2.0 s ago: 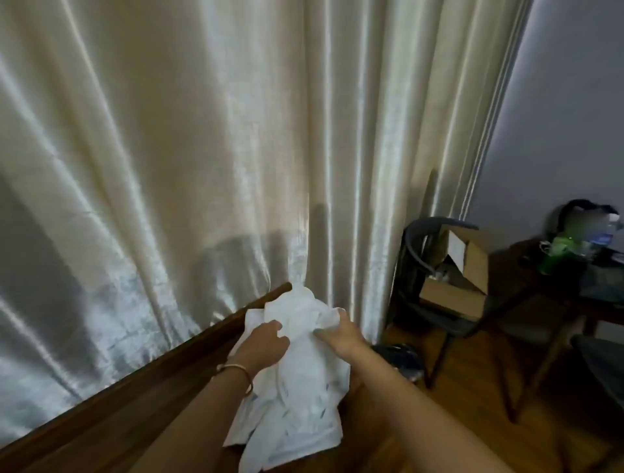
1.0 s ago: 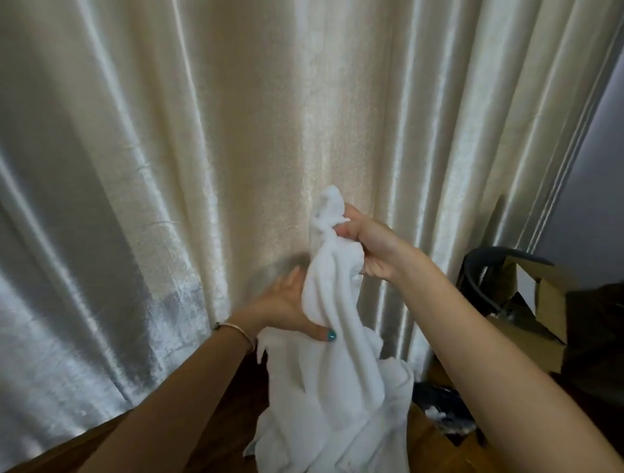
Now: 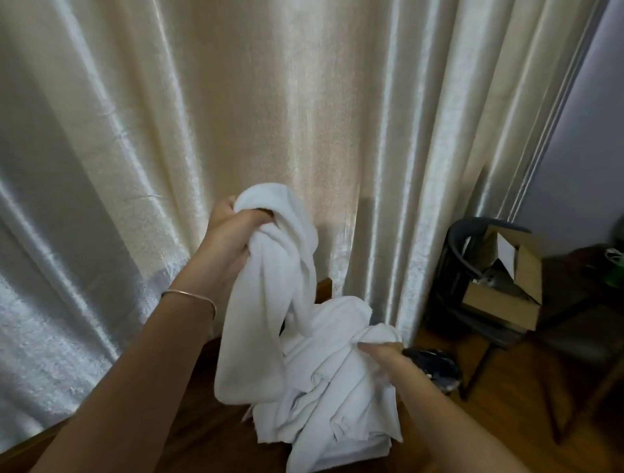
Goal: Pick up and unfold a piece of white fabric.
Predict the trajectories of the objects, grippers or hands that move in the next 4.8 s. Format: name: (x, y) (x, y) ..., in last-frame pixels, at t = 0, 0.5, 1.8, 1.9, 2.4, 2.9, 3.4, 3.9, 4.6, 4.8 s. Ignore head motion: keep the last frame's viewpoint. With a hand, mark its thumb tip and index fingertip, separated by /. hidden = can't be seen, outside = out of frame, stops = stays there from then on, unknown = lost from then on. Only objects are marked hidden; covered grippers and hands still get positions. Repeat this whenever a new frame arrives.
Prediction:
crumpled bundle of white cloths: (265, 288) (277, 316) (232, 329) (225, 326) (225, 346) (139, 361) outside outside outside outside
white cloth with loose threads: (336, 380) (358, 368) (322, 359) (316, 359) (269, 270) hidden hidden hidden hidden hidden
left hand: (272, 219)/(265, 202) (257, 221)/(240, 196) (185, 239)/(192, 254) (183, 239)/(186, 248) (196, 248)/(207, 257) unknown
right hand: (355, 344)/(382, 347) (371, 329)/(376, 320) (318, 335)/(345, 356) (311, 333)/(355, 351) (288, 265)/(275, 252) (140, 405)/(147, 277) outside outside outside outside

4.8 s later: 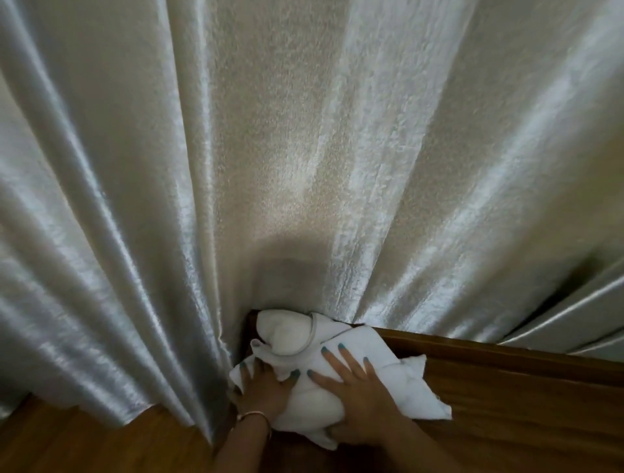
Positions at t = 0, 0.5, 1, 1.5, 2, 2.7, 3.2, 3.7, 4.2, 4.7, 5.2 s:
crumpled bundle of white cloths: (317, 375) (309, 390) (278, 350) (317, 399) (310, 387) (314, 403) stops
white cloth with loose threads: hidden hidden (348, 421) (456, 469) (561, 372) outside outside outside outside outside outside
left hand: (295, 364)/(262, 346) (301, 383)/(261, 320) (301, 350)/(306, 339) (317, 386)/(312, 370) (328, 420)/(342, 363) outside outside outside outside outside (548, 460)/outside
right hand: (324, 432)/(306, 370) (319, 390)/(331, 329) (375, 374)/(377, 373) (468, 391)/(474, 367) outside outside outside outside outside outside outside

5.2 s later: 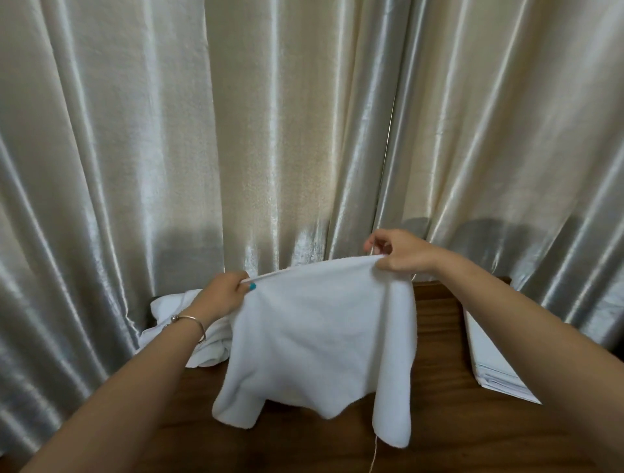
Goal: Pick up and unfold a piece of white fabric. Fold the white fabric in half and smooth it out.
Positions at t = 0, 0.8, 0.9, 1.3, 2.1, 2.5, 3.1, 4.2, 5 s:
white cloth with loose threads: (320, 336) (339, 300) (344, 310) (344, 346) (343, 336) (341, 340) (342, 353) (359, 339) (357, 342)
left hand: (251, 283)/(243, 294) (257, 239)/(244, 257) (252, 241)/(245, 257) (285, 308)/(278, 314) (282, 304)/(269, 311) (272, 307)/(266, 315) (257, 325)/(253, 328) (337, 298)/(341, 295) (341, 302)/(346, 298)
right hand: (377, 265)/(369, 257) (423, 229)/(430, 231) (428, 230)/(431, 233) (395, 299)/(401, 301) (394, 296)/(404, 301) (395, 293)/(412, 303) (425, 304)/(429, 309) (348, 301)/(346, 292) (348, 300)/(345, 298)

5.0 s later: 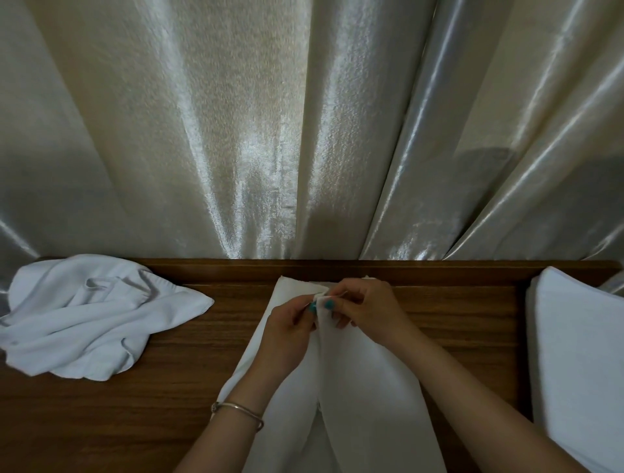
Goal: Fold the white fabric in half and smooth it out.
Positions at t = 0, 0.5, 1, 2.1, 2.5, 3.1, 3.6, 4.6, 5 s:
white cloth with loose threads: (331, 385) (331, 383) (325, 381) (162, 337) (18, 344) (110, 334) (102, 469) outside (297, 401)
left hand: (313, 305)/(324, 294) (319, 302)/(333, 304) (297, 289)/(313, 292) outside outside outside outside outside (197, 295)/(202, 319)
right hand: (326, 300)/(322, 297) (322, 292)/(323, 291) (306, 293)/(320, 292) (286, 341)/(304, 289) (295, 243)/(330, 239) (436, 182)/(453, 178) (472, 193)/(473, 165) outside (407, 303)/(410, 302)

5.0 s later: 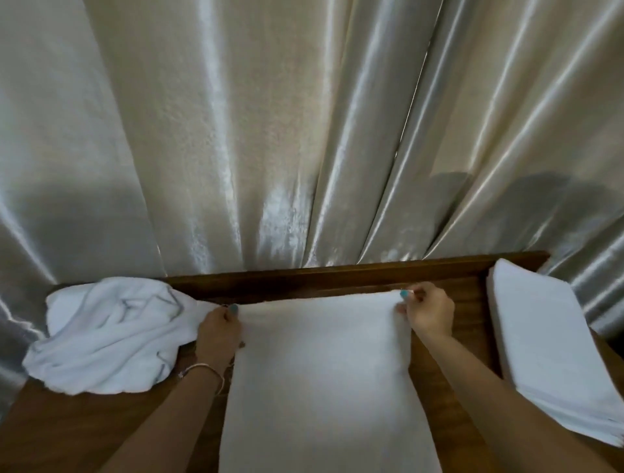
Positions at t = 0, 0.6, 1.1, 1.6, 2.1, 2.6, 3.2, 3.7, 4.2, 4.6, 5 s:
white cloth with loose threads: (324, 385) (319, 372) (320, 371) (320, 371) (320, 371) (320, 371) (322, 369) (326, 374) (327, 378) (329, 389) (332, 401)
left hand: (229, 303)/(235, 324) (255, 300)/(239, 288) (319, 327)/(294, 301) (310, 348)/(296, 320) (309, 416)/(297, 376) outside/(327, 437) outside/(306, 446) outside/(312, 463) outside/(273, 452) outside/(280, 463) outside
right hand: (405, 294)/(406, 292) (361, 299)/(373, 282) (332, 325)/(337, 298) (347, 343)/(354, 313) (372, 408)/(387, 371) (392, 447)/(401, 401) (432, 469)/(401, 424) outside/(413, 456) outside/(411, 441) outside/(447, 464) outside

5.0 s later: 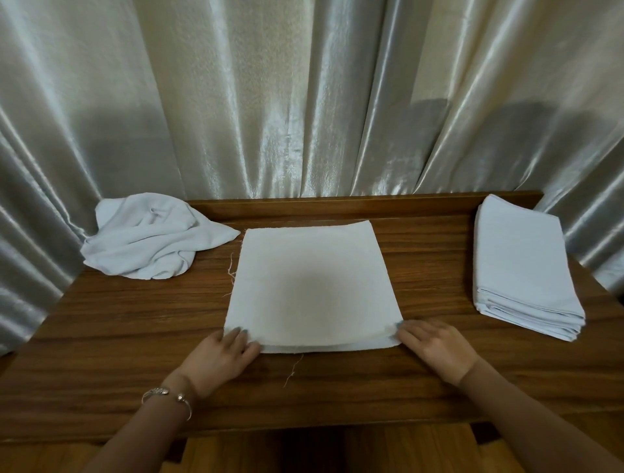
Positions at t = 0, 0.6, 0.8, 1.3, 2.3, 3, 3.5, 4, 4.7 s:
white cloth with loose threads: (312, 286) (312, 279) (315, 267) (311, 255) (316, 235) stops
left hand: (214, 383)/(246, 344) (229, 328)/(248, 317) (239, 283)/(242, 288) (242, 229)/(238, 227) (305, 235)/(305, 239) (289, 235)/(272, 223) (304, 235)/(284, 215) (292, 235)/(278, 218) (245, 208)/(228, 185)
right hand: (423, 369)/(401, 343) (396, 322)/(383, 306) (394, 289)/(388, 284) (378, 228)/(373, 231) (305, 251)/(306, 236) (340, 240)/(351, 221) (353, 233)/(362, 215) (346, 232)/(357, 212) (282, 209)/(294, 180)

